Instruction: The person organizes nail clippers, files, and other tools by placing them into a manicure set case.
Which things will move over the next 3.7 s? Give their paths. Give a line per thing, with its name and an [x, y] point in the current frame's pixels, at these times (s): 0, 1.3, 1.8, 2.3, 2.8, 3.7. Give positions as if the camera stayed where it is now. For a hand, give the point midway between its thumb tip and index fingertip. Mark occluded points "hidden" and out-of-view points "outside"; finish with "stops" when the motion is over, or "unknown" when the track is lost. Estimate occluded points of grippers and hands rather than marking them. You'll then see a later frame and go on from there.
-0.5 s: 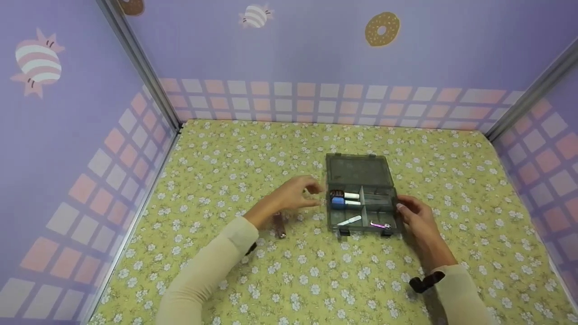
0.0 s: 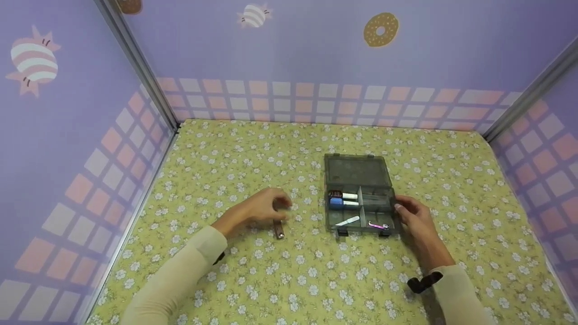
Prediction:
brown rectangular nail clipper: [278, 226] [293, 220] [304, 214] [344, 205] [375, 208] [380, 218]
left hand: [288, 207] [284, 218] [294, 211] [332, 203] [363, 206] [372, 209]

